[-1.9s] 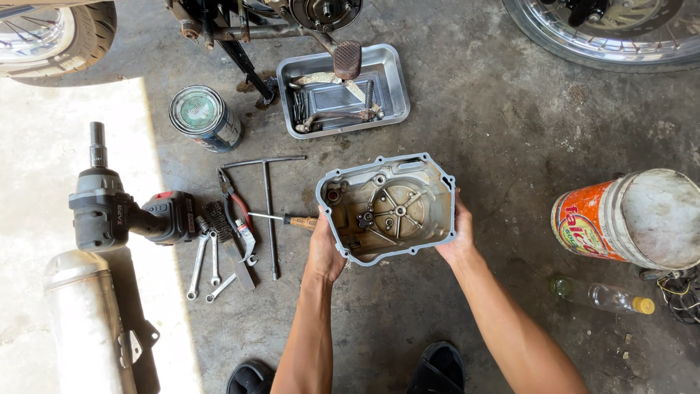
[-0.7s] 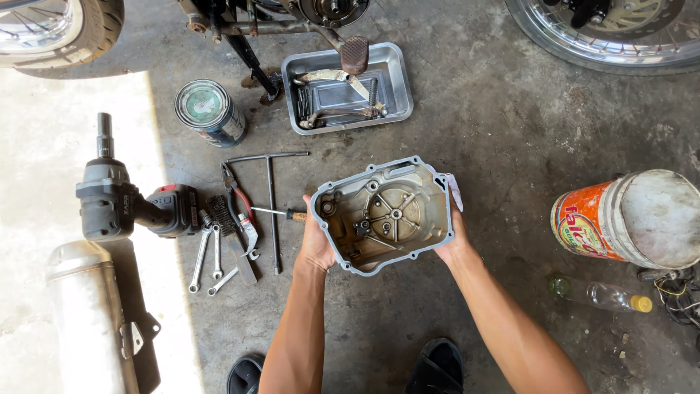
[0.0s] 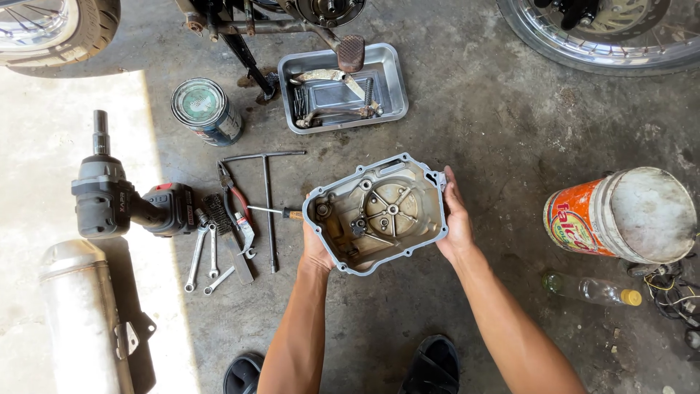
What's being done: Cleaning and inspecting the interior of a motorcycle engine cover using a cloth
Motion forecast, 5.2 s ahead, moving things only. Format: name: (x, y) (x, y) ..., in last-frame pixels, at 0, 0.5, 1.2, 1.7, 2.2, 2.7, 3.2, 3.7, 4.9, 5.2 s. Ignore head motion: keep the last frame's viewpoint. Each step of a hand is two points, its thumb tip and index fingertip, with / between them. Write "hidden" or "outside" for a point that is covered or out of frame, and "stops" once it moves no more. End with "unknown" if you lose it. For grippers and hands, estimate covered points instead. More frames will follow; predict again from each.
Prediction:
silver metal engine cover: (375, 213) (394, 208) (388, 205) stops
left hand: (316, 191)/(362, 191) (341, 177)/(369, 182) (341, 173)/(365, 174) (353, 168)/(368, 174) (347, 176)/(370, 178) (339, 179)/(363, 179) (342, 176)/(365, 177) stops
right hand: (448, 183)/(446, 168) (479, 198)/(464, 185) (459, 207)/(466, 192) (447, 259)/(438, 235) (449, 259)/(441, 232) (446, 261)/(435, 233) (451, 256)/(436, 225) (452, 251)/(435, 220) (456, 234)/(439, 202) (456, 232)/(439, 199)

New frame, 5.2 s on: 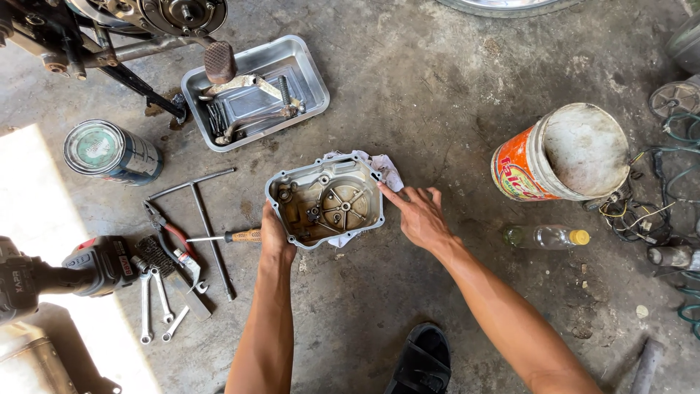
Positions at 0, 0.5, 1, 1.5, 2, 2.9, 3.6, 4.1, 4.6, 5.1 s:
right hand: (406, 213)/(381, 185) (405, 214)/(382, 184) (403, 212)/(381, 181) (401, 207)/(380, 174) (403, 206)/(379, 172) (400, 208)/(375, 177) (402, 212)/(380, 180) (400, 209)/(374, 179) (400, 202)/(372, 172) (406, 206)/(379, 173)

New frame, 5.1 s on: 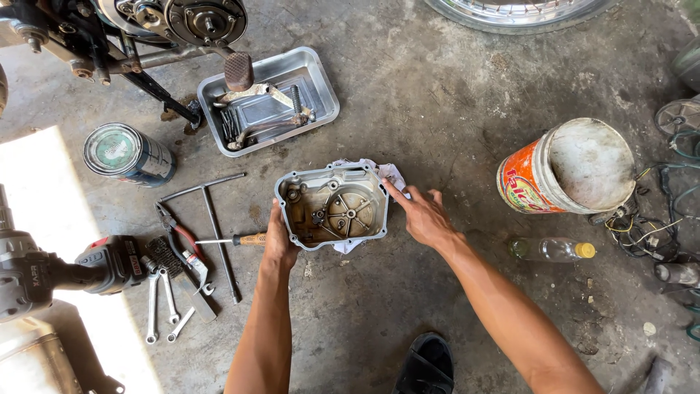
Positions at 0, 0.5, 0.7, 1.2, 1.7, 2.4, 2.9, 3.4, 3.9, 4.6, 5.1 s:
left hand: (279, 188)/(303, 191) (278, 196)/(297, 195) (280, 194)/(299, 193) (281, 196)/(300, 193) (283, 191)/(301, 190) (280, 201)/(288, 198) (278, 206)/(285, 195) (281, 206)/(284, 196) (275, 193)/(286, 204) (284, 195)/(291, 199) (296, 203)/(294, 200)
right hand: (413, 214)/(387, 181) (410, 213)/(386, 182) (409, 214)/(383, 185) (410, 208)/(381, 177) (413, 204)/(378, 175) (411, 204)/(374, 174) (411, 214)/(378, 183) (412, 215)/(383, 181) (411, 214)/(380, 183) (410, 231)/(381, 197) (410, 220)/(376, 193)

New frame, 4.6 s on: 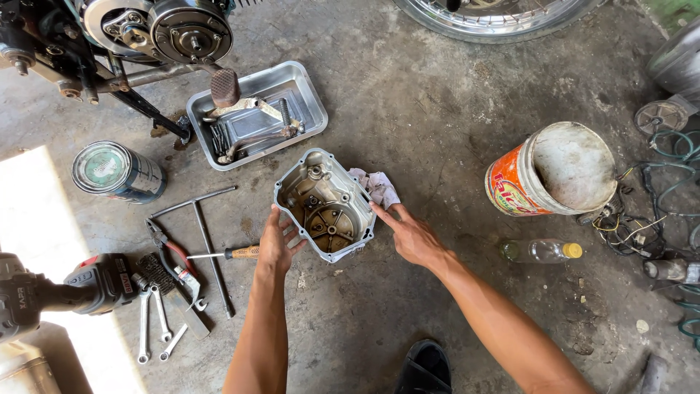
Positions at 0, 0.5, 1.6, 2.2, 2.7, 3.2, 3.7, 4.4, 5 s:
left hand: (275, 206)/(282, 210) (287, 213)/(285, 210) (291, 211)/(289, 203) (286, 220)/(298, 230) (289, 213)/(298, 222) (290, 213)/(296, 222) (287, 220)/(295, 226) (290, 233)/(294, 229) (295, 241)/(293, 234)
right hand: (400, 237)/(370, 204) (400, 226)/(365, 200) (398, 235)/(365, 211) (399, 249)/(372, 221) (396, 242)/(372, 211) (392, 251)/(366, 220) (393, 253)/(369, 222) (388, 254)/(361, 226) (391, 239)/(368, 210)

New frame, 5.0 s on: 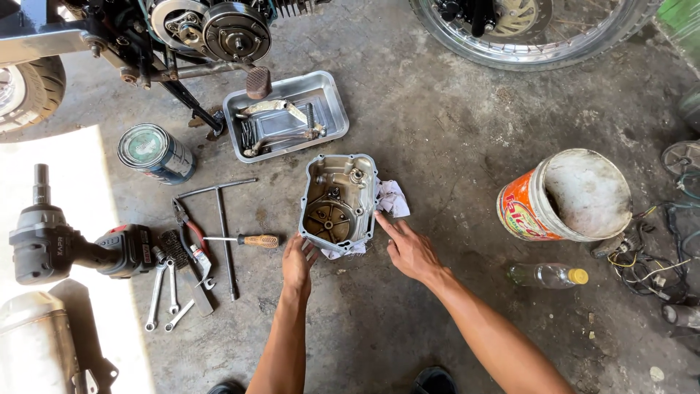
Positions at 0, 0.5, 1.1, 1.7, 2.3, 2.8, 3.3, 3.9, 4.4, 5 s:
left hand: (302, 236)/(302, 231) (303, 238)/(303, 232) (302, 238)/(302, 231) (303, 238)/(302, 232) (305, 241)/(302, 235) (312, 244)/(303, 237) (304, 235)/(295, 229) (295, 225)/(286, 223) (307, 236)/(308, 236) (303, 233)/(302, 232)
right hand: (393, 244)/(374, 214) (391, 245)/(376, 210) (390, 243)/(371, 210) (391, 238)/(373, 207) (388, 231)/(374, 195) (386, 229)/(375, 190) (387, 233)/(374, 198) (382, 249)/(366, 214) (384, 246)/(371, 211) (381, 251)/(367, 214)

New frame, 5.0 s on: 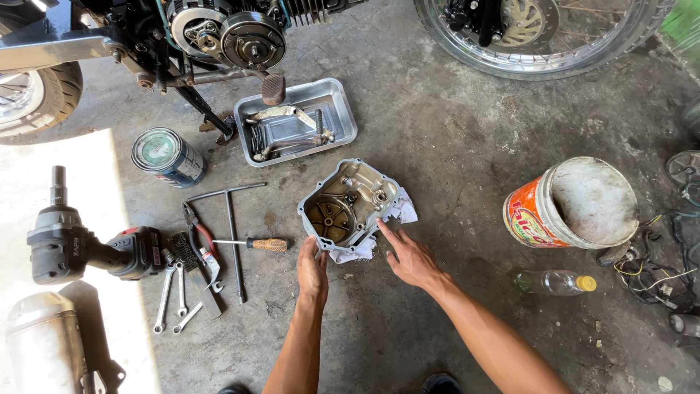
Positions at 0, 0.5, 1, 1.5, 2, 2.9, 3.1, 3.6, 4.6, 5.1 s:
right hand: (390, 256)/(376, 219) (390, 253)/(379, 216) (392, 250)/(383, 211) (393, 244)/(386, 205) (394, 242)/(391, 200) (394, 239)/(391, 199) (396, 238)/(392, 197) (399, 237)/(395, 194) (400, 248)/(394, 203) (400, 243)/(400, 202)

